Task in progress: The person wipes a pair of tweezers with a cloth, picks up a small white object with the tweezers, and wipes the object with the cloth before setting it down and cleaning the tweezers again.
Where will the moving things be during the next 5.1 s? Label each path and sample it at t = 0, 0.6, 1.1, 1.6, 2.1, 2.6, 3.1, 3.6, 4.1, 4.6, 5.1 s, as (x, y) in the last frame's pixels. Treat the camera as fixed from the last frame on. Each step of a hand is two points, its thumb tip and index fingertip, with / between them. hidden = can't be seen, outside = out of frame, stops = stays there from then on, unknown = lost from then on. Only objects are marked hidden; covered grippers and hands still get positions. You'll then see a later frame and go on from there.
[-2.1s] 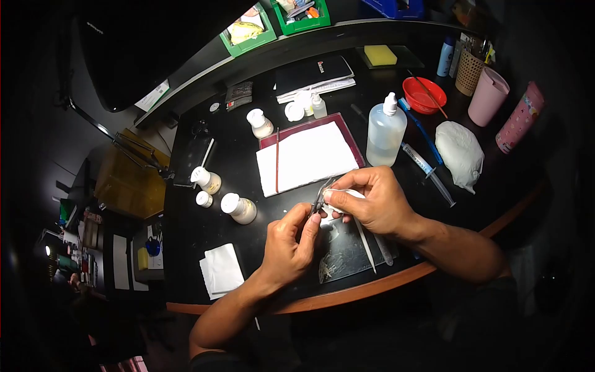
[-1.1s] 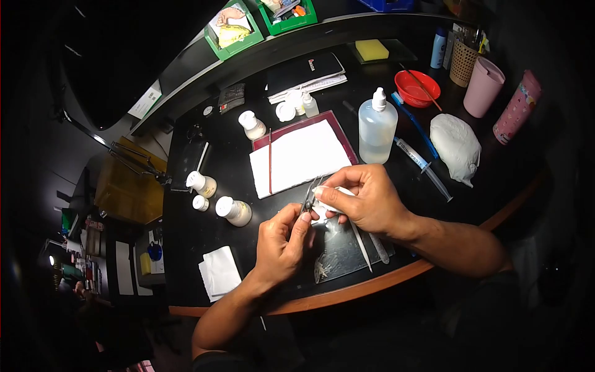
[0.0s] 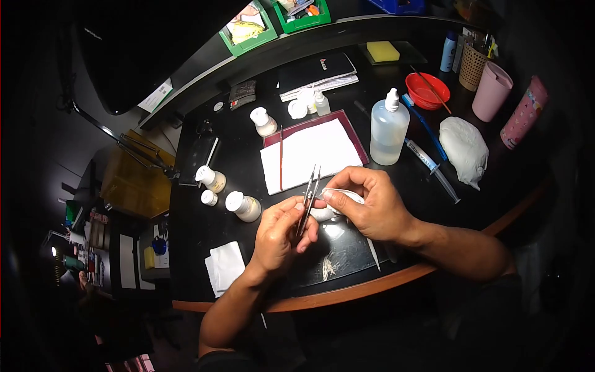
metal tweezers: (308, 202) (312, 201) (313, 203) (312, 200) (314, 196) (311, 196) (310, 199) (316, 203) stops
left hand: (299, 200)/(323, 204) (308, 208)/(325, 204) (307, 209)/(326, 210) (311, 210)/(320, 199) (318, 212)/(312, 194) (315, 211)/(308, 193) (314, 211)/(309, 196) (318, 215)/(313, 202) (316, 214)/(311, 209) (318, 215)/(312, 212) (318, 217)/(310, 217)
right hand: (329, 196)/(327, 197) (328, 199)/(327, 199) (326, 199)/(328, 200) (328, 200)/(331, 198) (328, 203)/(329, 200) (327, 207)/(331, 204) (330, 199)/(326, 204) (328, 206)/(329, 213) (323, 209)/(324, 203) (322, 215)/(325, 209) (324, 212)/(330, 197)

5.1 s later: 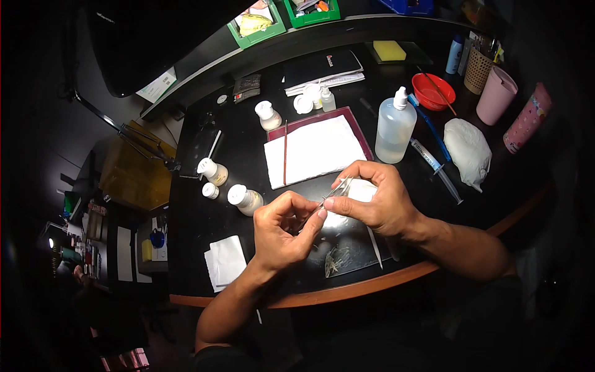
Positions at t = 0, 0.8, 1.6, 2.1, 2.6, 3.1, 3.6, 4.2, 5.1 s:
crumpled white tissue: (359, 192) (356, 192) (374, 179) (365, 184) (364, 187) (361, 187) (360, 194) stops
left hand: (323, 213)/(315, 212) (317, 209)/(311, 209) (321, 208)/(314, 211) (321, 211)/(313, 211) (320, 211)/(314, 210) (316, 210)/(312, 206) (319, 209)/(312, 214) (312, 208)/(308, 215) (320, 213)/(310, 218)
right hand: (330, 207)/(336, 192) (327, 211)/(331, 191) (333, 197)/(359, 170) (332, 201)/(349, 174) (335, 200)/(346, 177) (345, 181)/(340, 181) (340, 188)/(341, 192) (341, 186)/(341, 191) (339, 191)/(340, 193)

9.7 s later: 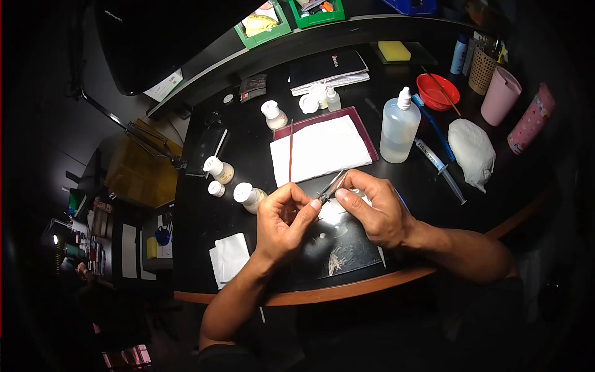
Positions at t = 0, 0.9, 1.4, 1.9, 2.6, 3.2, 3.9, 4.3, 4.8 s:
metal tweezers: (324, 195) (325, 196) (321, 198) (325, 196) (324, 200) (309, 189) stops
crumpled white tissue: (358, 197) (362, 199) (362, 198) (364, 198) (366, 198) (359, 191) (356, 195) (354, 200) (348, 205)
left hand: (317, 202)/(309, 210) (324, 209)/(307, 216) (327, 205)/(319, 205) (321, 206)/(326, 196) (311, 209)/(320, 207) (304, 187)/(305, 186) stops
right hand: (342, 192)/(340, 199) (339, 190)/(342, 204) (339, 189)/(342, 203) (340, 189)/(340, 203) (340, 188)/(342, 202) (358, 191)/(346, 196) (354, 198)/(347, 183) (351, 201)/(345, 191) (343, 206)/(340, 197)

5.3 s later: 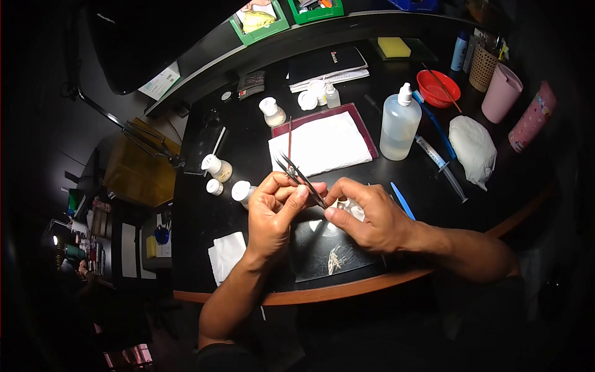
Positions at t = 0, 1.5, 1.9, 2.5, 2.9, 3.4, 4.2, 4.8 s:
metal tweezers: (305, 184) (309, 186) (318, 189) (319, 189) (326, 192) (328, 192) (323, 185) (321, 190)
crumpled white tissue: (350, 210) (348, 191) (346, 190) (350, 196) (333, 214) (340, 205) (340, 193) (330, 211)
left hand: (302, 189)/(300, 185) (305, 194)/(323, 191) (316, 198)/(325, 205) (320, 199)/(328, 209) (323, 206)/(327, 204) (325, 204)/(328, 199) (318, 199)/(321, 181) (320, 205)/(322, 184)
right hand: (332, 210)/(333, 205) (338, 193)/(333, 191) (337, 191)/(330, 186) (354, 174)/(330, 180) (336, 197)/(329, 190) (341, 188)/(337, 190) (343, 179)/(335, 171) (336, 194)/(329, 189)

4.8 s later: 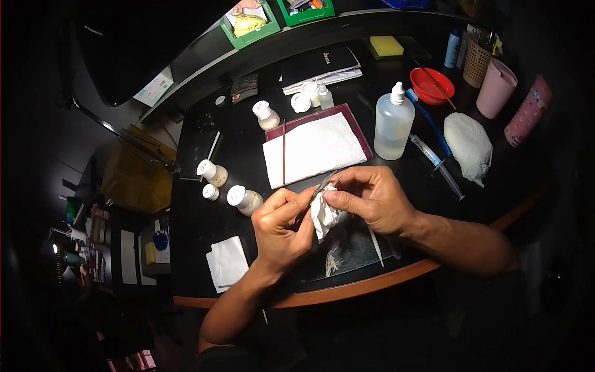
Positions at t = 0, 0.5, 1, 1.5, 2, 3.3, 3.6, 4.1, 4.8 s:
metal tweezers: (315, 193) (317, 198) (316, 196) (311, 192) (305, 189) (294, 184) stops
crumpled white tissue: (324, 213) (335, 201) (334, 199) (336, 191) (330, 205) (342, 210) (344, 203) (348, 200) (352, 196)
left hand: (315, 208)/(316, 187) (322, 207)/(317, 195) (319, 206)/(315, 192) (314, 202)/(308, 188) (313, 199)/(308, 187) (294, 190)/(299, 185) (295, 191)/(299, 183) (295, 191)/(299, 185) (289, 191)/(289, 192)
right hand: (330, 196)/(323, 191) (336, 188)/(331, 185) (336, 186)/(333, 182) (339, 177)/(337, 170) (332, 191)/(329, 181) (332, 200)/(331, 195) (330, 201)/(328, 190) (344, 193)/(337, 192) (334, 192)/(333, 191)

